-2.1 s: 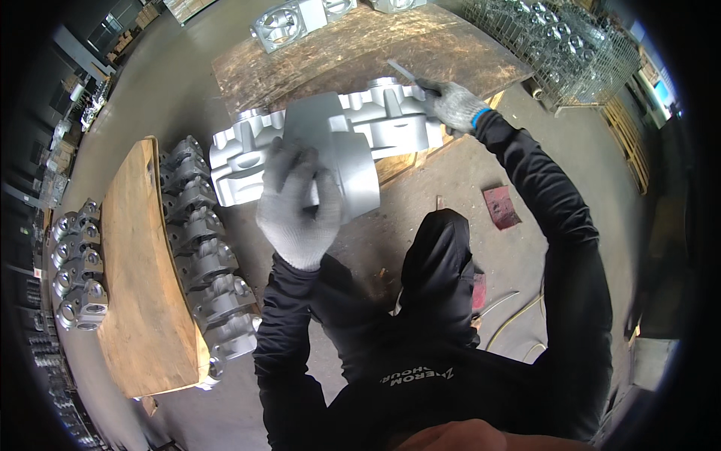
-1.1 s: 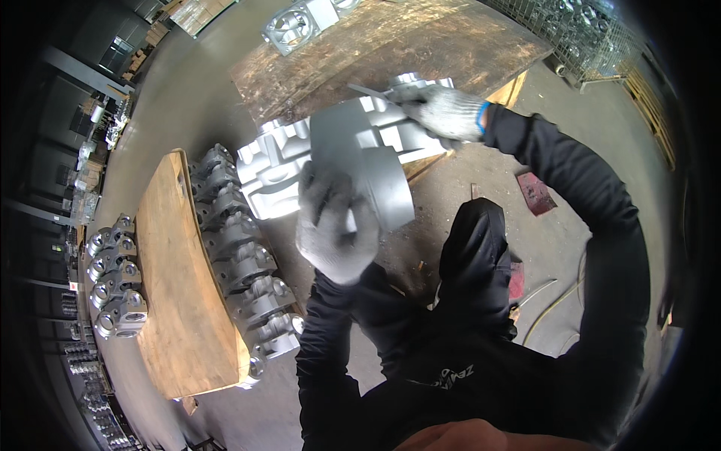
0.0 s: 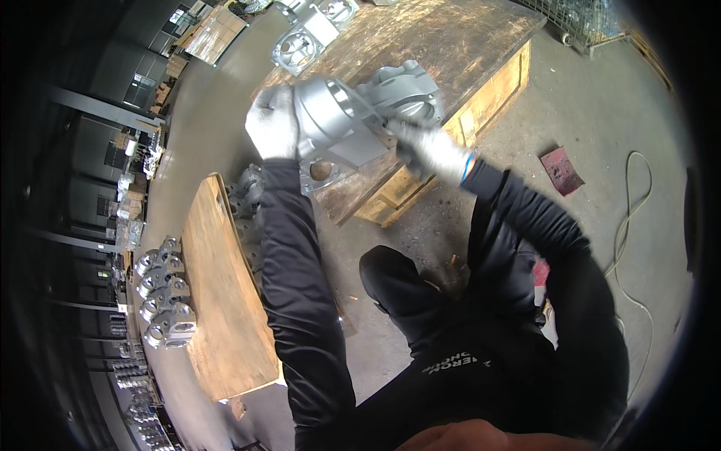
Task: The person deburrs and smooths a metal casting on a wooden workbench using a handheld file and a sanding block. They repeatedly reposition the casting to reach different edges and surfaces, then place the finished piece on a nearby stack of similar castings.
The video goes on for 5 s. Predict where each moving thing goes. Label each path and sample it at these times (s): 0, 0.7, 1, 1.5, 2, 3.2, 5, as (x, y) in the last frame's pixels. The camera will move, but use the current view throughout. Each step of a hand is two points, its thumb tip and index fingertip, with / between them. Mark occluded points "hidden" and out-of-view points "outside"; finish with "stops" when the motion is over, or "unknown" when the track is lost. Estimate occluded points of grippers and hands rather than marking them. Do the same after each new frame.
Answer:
silver metal casting: (351, 130) (339, 119) (341, 118) (341, 122) (334, 122) stops
metal hand file: (372, 112) (352, 111) (354, 115) (351, 102) (343, 85) (304, 65) (329, 77)
left hand: (284, 86)/(280, 90) (273, 80)/(278, 82) (273, 81)/(278, 83) (275, 80)/(280, 85) (277, 81)/(280, 85) (251, 84)/(260, 78) (285, 68)/(285, 73)
right hand: (392, 126)/(388, 117) (356, 131)/(343, 125) (361, 130)/(348, 130) (367, 124)/(353, 121) (365, 94)/(355, 108) (352, 82)/(332, 71) (350, 132)/(345, 105)

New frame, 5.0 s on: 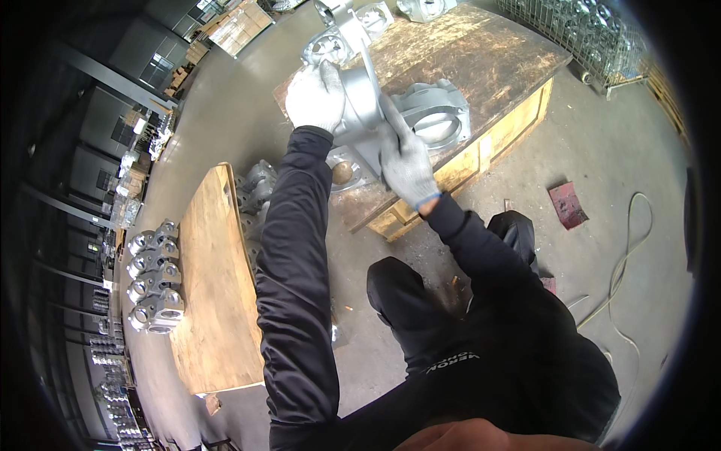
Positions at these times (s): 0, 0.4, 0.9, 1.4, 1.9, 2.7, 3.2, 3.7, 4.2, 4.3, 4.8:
silver metal casting: (370, 130) (368, 125) (392, 127) (398, 125) (393, 116) (389, 110) (380, 118) (376, 126) (372, 136) (372, 133) (391, 122)
metal hand file: (373, 81) (372, 85) (384, 106) (391, 103) (392, 106) (384, 83) (361, 63) (372, 78) (383, 98) (378, 85) (387, 130)
left hand: (329, 64)/(326, 70) (330, 66)/(326, 70) (364, 71)/(356, 60) (377, 71)/(360, 69) (379, 72)/(368, 72) (354, 45)/(357, 23) (346, 50)/(343, 22) (347, 52)/(327, 21) (351, 49)/(324, 23) (354, 47)/(331, 22) (388, 70)/(367, 76)
right hand: (386, 139)/(384, 111) (387, 121)/(381, 93) (377, 149)/(382, 124) (389, 141)/(389, 129) (398, 127)/(394, 138) (400, 86)/(387, 96) (398, 78)/(379, 71) (409, 99)/(390, 82) (387, 136)/(387, 108) (384, 139)/(384, 113) (388, 149)/(386, 133)

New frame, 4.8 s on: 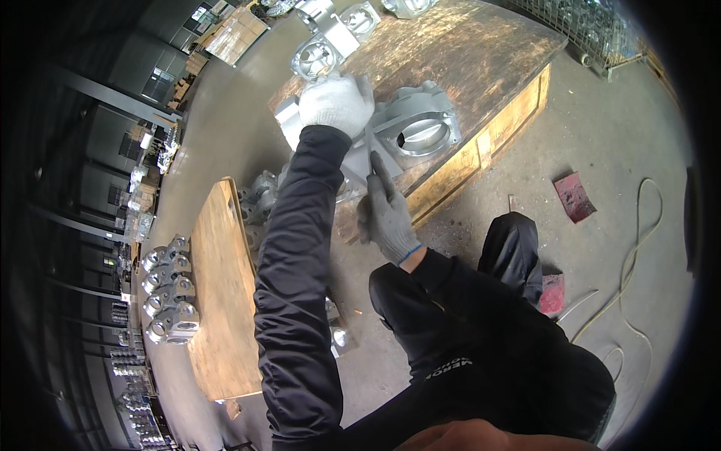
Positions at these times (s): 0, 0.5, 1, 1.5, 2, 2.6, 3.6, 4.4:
silver metal casting: (374, 135) (358, 141) (343, 142) (341, 164) (352, 200) (357, 203) (355, 209) (357, 210)
metal hand file: (370, 144) (374, 139) (348, 84) (347, 105) (360, 193) (359, 216) (337, 280) (359, 244)
left hand: (364, 82)/(346, 89) (378, 75)/(367, 83) (279, 126)/(280, 125) (296, 147)/(312, 140) (379, 261)/(387, 250) (389, 272)/(395, 259) (386, 264)/(391, 250) (379, 254)/(378, 238)
right hand: (370, 165)/(370, 147) (378, 138)/(368, 133) (376, 98)/(363, 104) (400, 123)/(376, 103) (394, 163)/(381, 164) (372, 197)/(367, 199) (366, 270)/(351, 270) (372, 240)/(366, 227)

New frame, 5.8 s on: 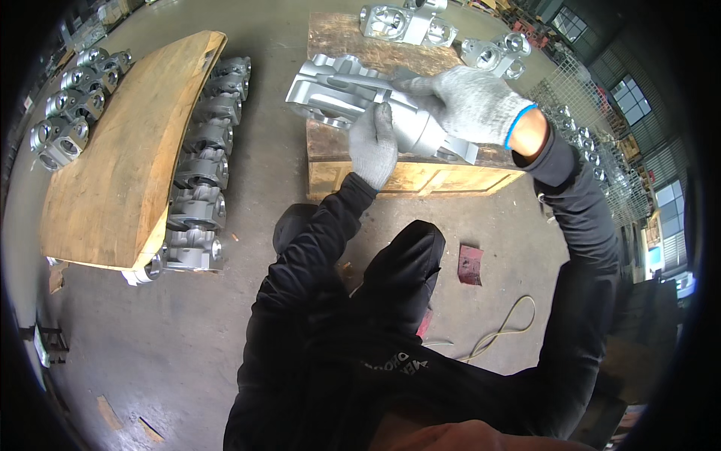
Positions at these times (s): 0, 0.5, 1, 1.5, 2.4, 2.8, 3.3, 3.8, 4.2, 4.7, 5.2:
silver metal casting: (394, 113) (398, 96) (400, 86) (392, 86) (404, 102) (406, 80) (413, 91) (414, 89) (413, 90) (415, 94) (410, 92)
metal hand file: (377, 83) (406, 48) (413, 25) (402, 27) (422, 46) (415, 34) (427, 30) (424, 34) (411, 29) (421, 27) (456, 30)
left hand: (382, 108)/(387, 113) (392, 68)/(395, 76) (403, 41)/(407, 52) (334, 71)/(291, 48) (318, 115)/(303, 88) (385, 49)/(345, 8) (432, 56)/(374, 34) (427, 58)/(365, 18) (419, 51)/(364, 17) (426, 46)/(388, 12) (406, 35)/(401, 27)
right hand: (438, 104)/(429, 98) (436, 61)/(425, 49) (452, 45)/(447, 40) (440, 34)/(424, 31) (464, 54)/(441, 50) (465, 49)/(455, 42) (464, 39)/(448, 32) (456, 39)/(445, 36) (444, 36)/(429, 27) (451, 34)/(444, 28) (489, 54)/(479, 39)

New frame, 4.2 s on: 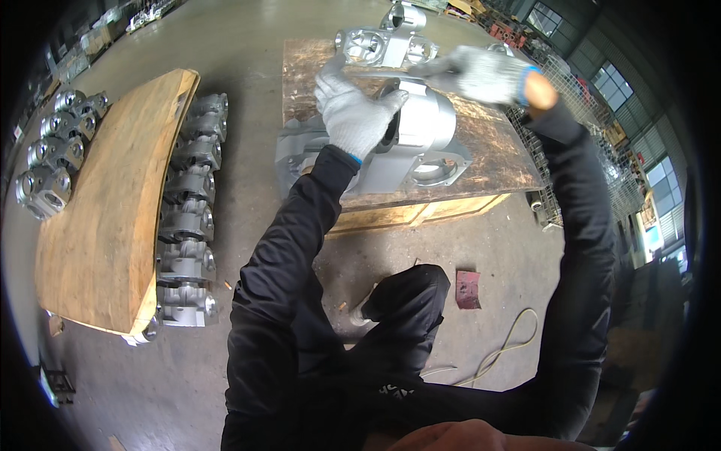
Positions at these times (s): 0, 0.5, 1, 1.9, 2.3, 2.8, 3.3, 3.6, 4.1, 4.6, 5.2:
silver metal casting: (394, 147) (397, 150) (391, 148) (385, 147) (386, 150) (386, 148) (383, 150) (382, 145) (386, 152) (388, 154) (387, 160)
metal hand file: (389, 74) (400, 68) (441, 72) (420, 92) (391, 102) (416, 122) (396, 133) (391, 138) (413, 152) (418, 154) (407, 156)
left hand: (400, 98)/(334, 63) (407, 92)/(362, 53) (383, 80)/(377, 68) (305, 153)/(316, 130) (309, 153)/(319, 128) (310, 153)/(321, 126) (313, 152)/(322, 127) (317, 158)/(320, 127) (321, 162)/(323, 136) (325, 167)/(326, 143) (338, 179)/(332, 153)
right hand: (427, 81)/(409, 68) (436, 75)/(427, 65) (480, 100)/(469, 80) (460, 94)/(448, 87) (444, 106)/(441, 106) (455, 137)/(425, 119) (448, 151)/(430, 138) (439, 171)/(421, 156) (451, 186)/(432, 164) (453, 194)/(437, 171) (444, 198)/(428, 177)

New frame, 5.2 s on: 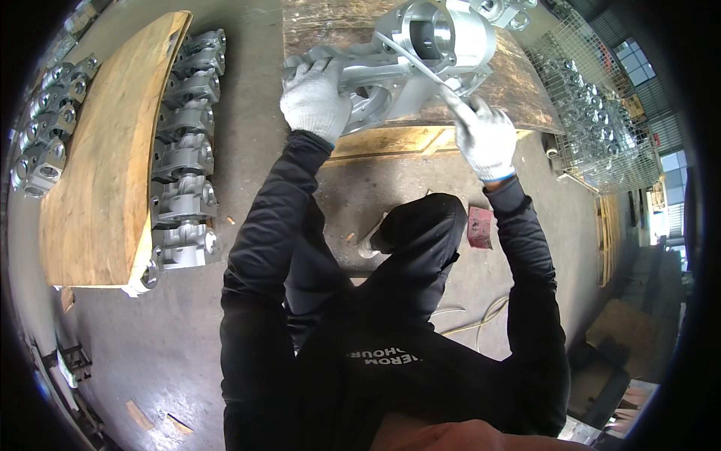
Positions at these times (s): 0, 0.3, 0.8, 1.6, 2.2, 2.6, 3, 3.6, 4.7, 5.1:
silver metal casting: (400, 73) (402, 75) (403, 70) (398, 71) (393, 74) (393, 69) (387, 65) stops
metal hand file: (422, 68) (412, 67) (402, 74) (398, 80) (389, 83) (386, 94) (354, 65) (330, 69) (303, 99) (344, 90)
left hand: (345, 92)/(337, 65) (335, 93)/(337, 64) (330, 93)/(334, 61) (308, 112)/(283, 72) (316, 116)/(287, 73) (322, 115)/(290, 71) (326, 112)/(283, 71) (326, 114)/(282, 77) (321, 103)/(302, 90) (334, 138)/(294, 122)
right hand: (464, 117)/(447, 91) (454, 118)/(437, 92) (414, 118)/(414, 98) (404, 126)/(405, 107) (397, 123)/(397, 105) (395, 122)/(397, 101) (370, 117)/(372, 88) (352, 118)/(350, 91) (323, 135)/(317, 113) (370, 148)/(370, 119)

